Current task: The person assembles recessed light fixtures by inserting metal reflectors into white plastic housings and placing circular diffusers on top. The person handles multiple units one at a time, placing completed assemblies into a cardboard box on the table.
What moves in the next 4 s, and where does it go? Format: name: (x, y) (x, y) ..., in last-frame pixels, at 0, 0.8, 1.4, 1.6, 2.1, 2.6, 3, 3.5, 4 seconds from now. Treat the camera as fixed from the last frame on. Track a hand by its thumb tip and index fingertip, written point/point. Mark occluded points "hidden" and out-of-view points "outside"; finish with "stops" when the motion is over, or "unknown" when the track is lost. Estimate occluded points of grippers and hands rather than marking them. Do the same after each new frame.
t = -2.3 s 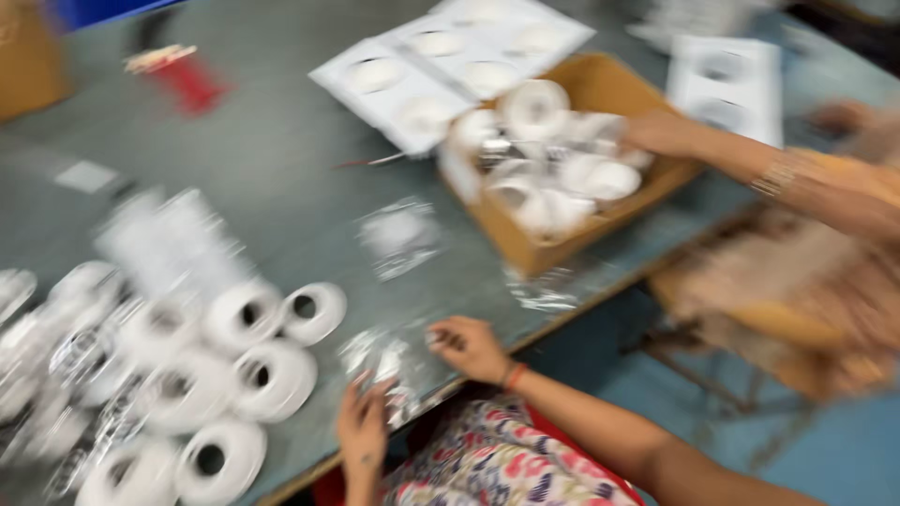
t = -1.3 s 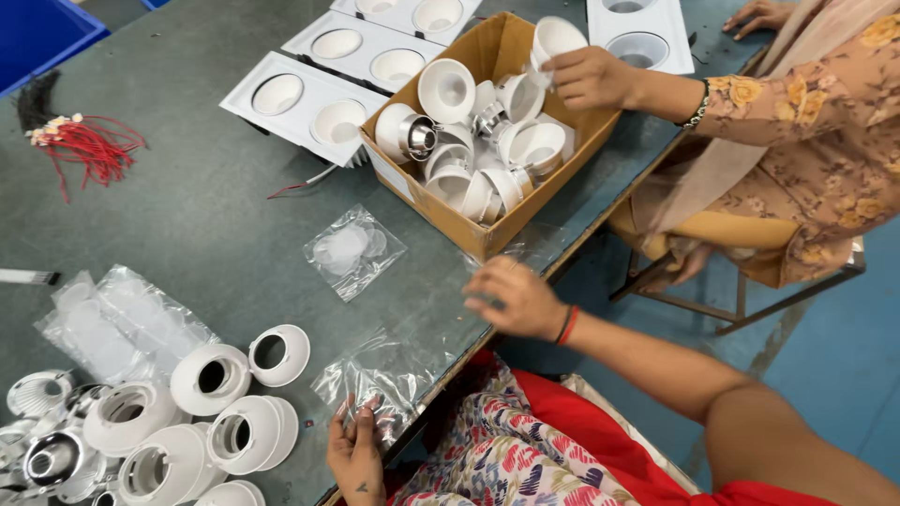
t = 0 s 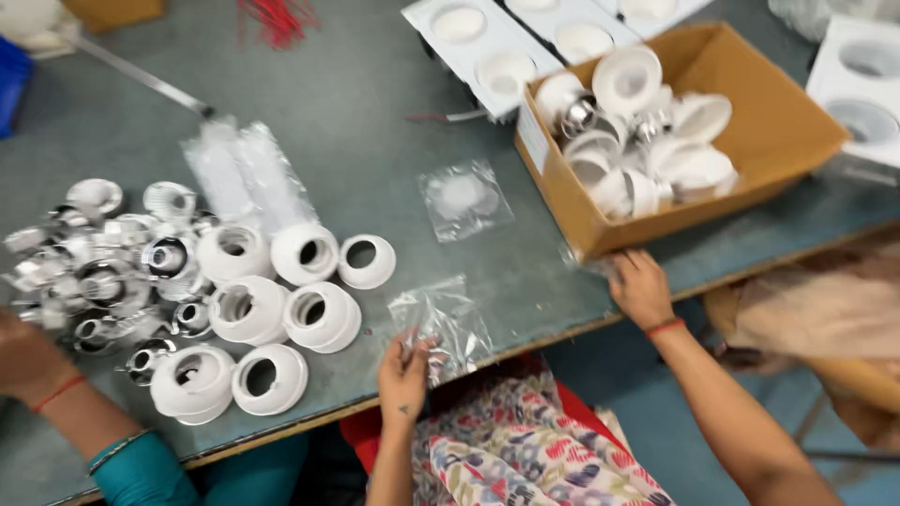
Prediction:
bunch of clear plastic bags: (442, 326) (401, 358) outside outside outside outside outside hidden hidden
left hand: (421, 345)/(419, 328) (416, 357)/(401, 328) outside outside outside outside outside (512, 375)/(516, 358) (485, 374)/(482, 366)
right hand: (614, 276)/(610, 259) (443, 417)/(424, 381) (477, 298)/(480, 291) (474, 302)/(476, 296) (473, 304)/(475, 298) stops

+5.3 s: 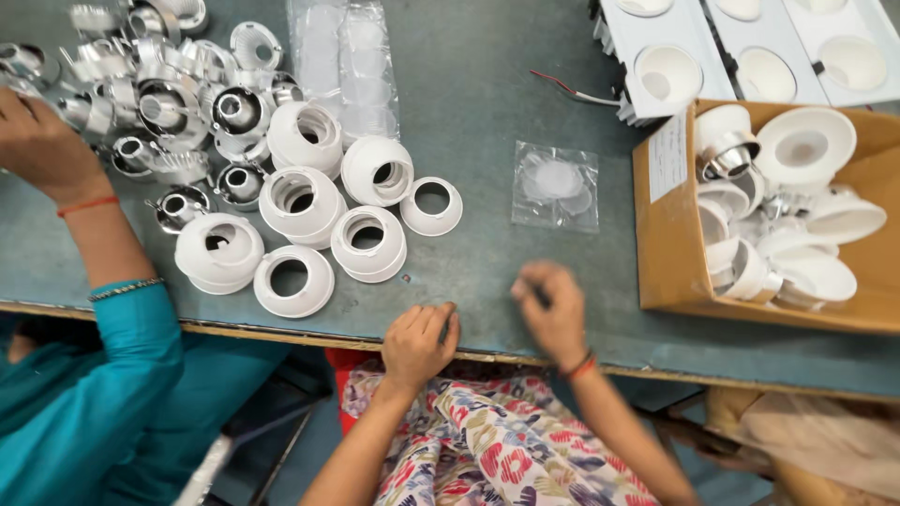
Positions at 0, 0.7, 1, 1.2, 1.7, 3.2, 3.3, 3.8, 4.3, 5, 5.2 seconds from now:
white plastic cone housing: (368, 240) (368, 240) (367, 243) (365, 242) (454, 278) (490, 308) (490, 308) (491, 309) (492, 309) (491, 308) (500, 302)
translucent round diffuser: hidden hidden hidden hidden (556, 179) (498, 309) (498, 309) (496, 306) (496, 305) (495, 306) (505, 298)
left hand: (455, 315)/(451, 306) (446, 315)/(441, 303) (389, 268)/(367, 239) (377, 263)/(361, 248) (458, 312)/(439, 293) (487, 328)/(473, 304) (486, 327)/(473, 304) (487, 328)/(475, 304) (486, 326)/(475, 304) (483, 327)/(473, 305) (478, 325)/(468, 302)
right hand: (518, 285)/(527, 276) (512, 207)/(552, 169) (534, 203)/(577, 180) (547, 196)/(583, 180) (542, 175)/(578, 157) (514, 329)/(512, 324) (513, 328)/(512, 323) (515, 325)/(512, 320) (518, 333)/(504, 322) (518, 340)/(507, 322) (504, 330)/(517, 315)

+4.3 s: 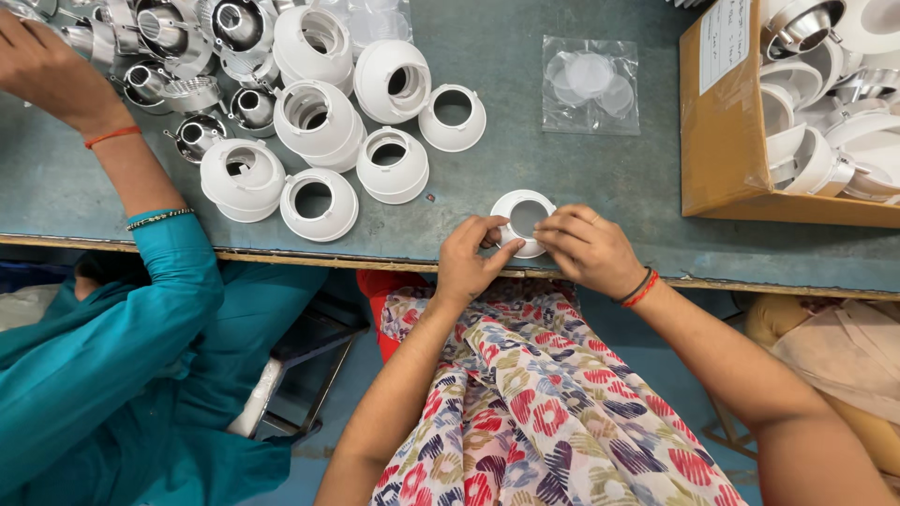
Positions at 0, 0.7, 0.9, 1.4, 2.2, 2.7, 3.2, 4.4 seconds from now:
white plastic cone housing: (525, 224) (523, 222) (532, 215) (584, 194) stops
white plastic cone housing: (392, 164) (392, 164) (392, 164) (394, 154) (496, 217) (488, 226) (499, 230) (506, 220)
translucent round diffuser: (529, 218) (528, 218) (538, 210) (592, 187) stops
translucent round diffuser: hidden hidden hidden hidden (609, 110) (522, 212) (505, 224) (511, 215)
left hand: (519, 243)/(506, 220) (515, 244)/(504, 222) (510, 242)/(499, 218) (416, 180)/(393, 149) (507, 245)/(470, 195) (508, 247)/(477, 216) (506, 254)/(482, 232) (511, 245)/(486, 223)
right hand: (553, 248)/(538, 236) (552, 255)/(541, 236) (538, 246)/(551, 229) (598, 120)/(614, 102) (623, 97)/(623, 92) (544, 218)/(543, 206) (530, 224)/(530, 216) (532, 210)/(537, 205)

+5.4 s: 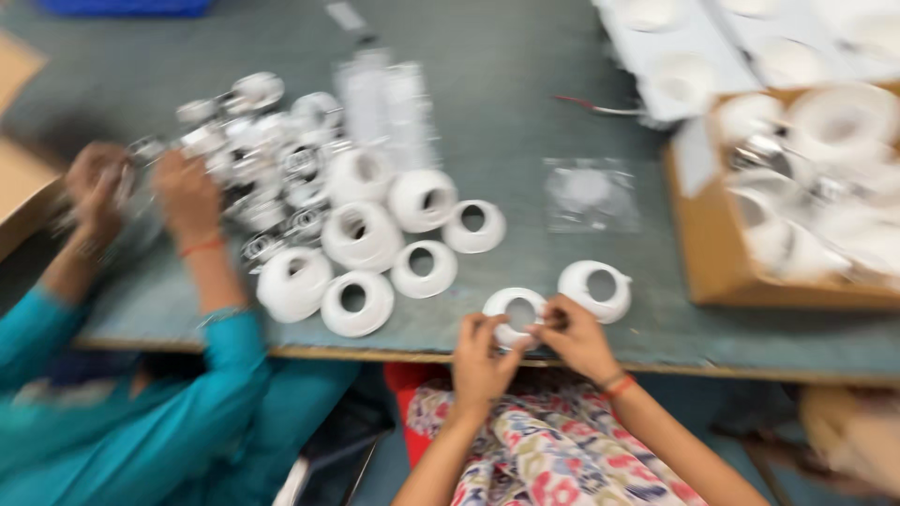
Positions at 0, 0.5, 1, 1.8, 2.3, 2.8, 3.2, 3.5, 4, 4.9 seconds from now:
left hand: (523, 341)/(505, 319) (511, 326)/(496, 304) (529, 319)/(507, 290) (538, 344)/(508, 290) (544, 350)/(510, 293) (543, 352)/(520, 300) (542, 352)/(520, 303) (540, 350)/(513, 297) (539, 357)/(504, 294) (539, 358)/(505, 298)
right hand: (537, 330)/(547, 322) (529, 341)/(539, 325) (543, 337)/(551, 320) (545, 338)/(547, 323) (548, 327)/(544, 313) (553, 332)/(535, 319) (556, 342)/(532, 324) (556, 334)/(545, 326) (550, 349)/(538, 338) (554, 343)/(534, 332)

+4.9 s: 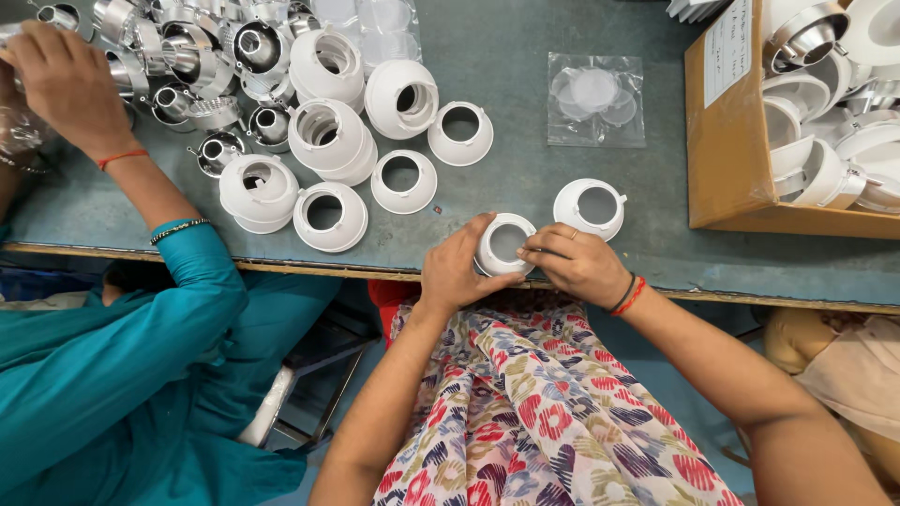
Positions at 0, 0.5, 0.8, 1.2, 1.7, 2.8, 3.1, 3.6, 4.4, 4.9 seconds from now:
left hand: (523, 278)/(491, 214) (522, 278)/(490, 215) (523, 277)/(491, 217) (521, 274)/(499, 226) (522, 274)/(503, 245) (518, 277)/(473, 229) (518, 277)/(476, 229) (520, 270)/(501, 240) (523, 265)/(521, 253) (476, 225)/(475, 209)
right hand: (539, 263)/(520, 252) (557, 262)/(527, 246) (550, 278)/(527, 262) (543, 292)/(527, 265) (539, 278)/(531, 257) (561, 160)/(536, 208) (573, 184)/(550, 226) (527, 237)/(533, 238) (532, 264)/(533, 242) (525, 264)/(533, 244)

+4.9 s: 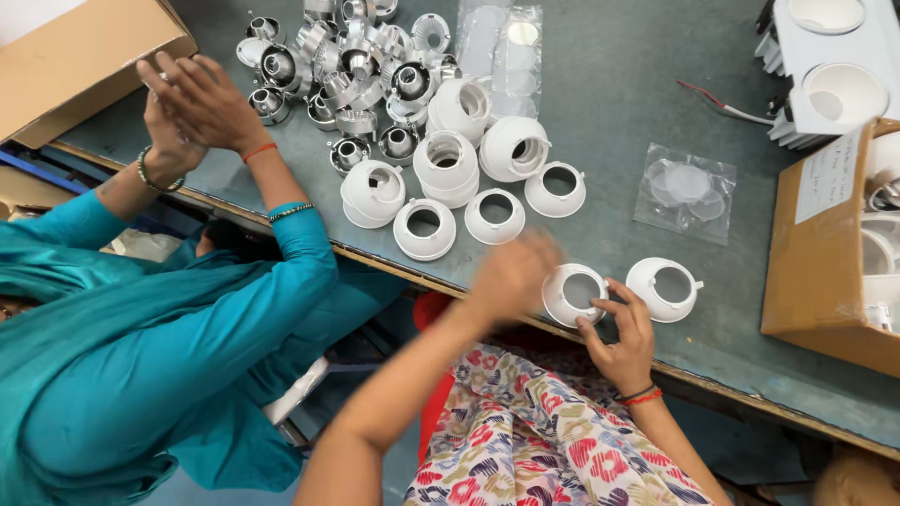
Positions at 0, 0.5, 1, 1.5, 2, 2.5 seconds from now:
shiny metal reflector: hidden hidden (401, 86) (390, 86) (470, 202) (586, 369)
left hand: (549, 271)/(553, 256) (433, 86)/(411, 45) (415, 105)/(400, 86) (410, 108)/(392, 60) unknown
right hand: (584, 321)/(597, 303) (571, 318)/(592, 304) (565, 317)/(587, 305) (559, 316)/(582, 304) (560, 318)/(584, 304) (566, 385)/(589, 331)

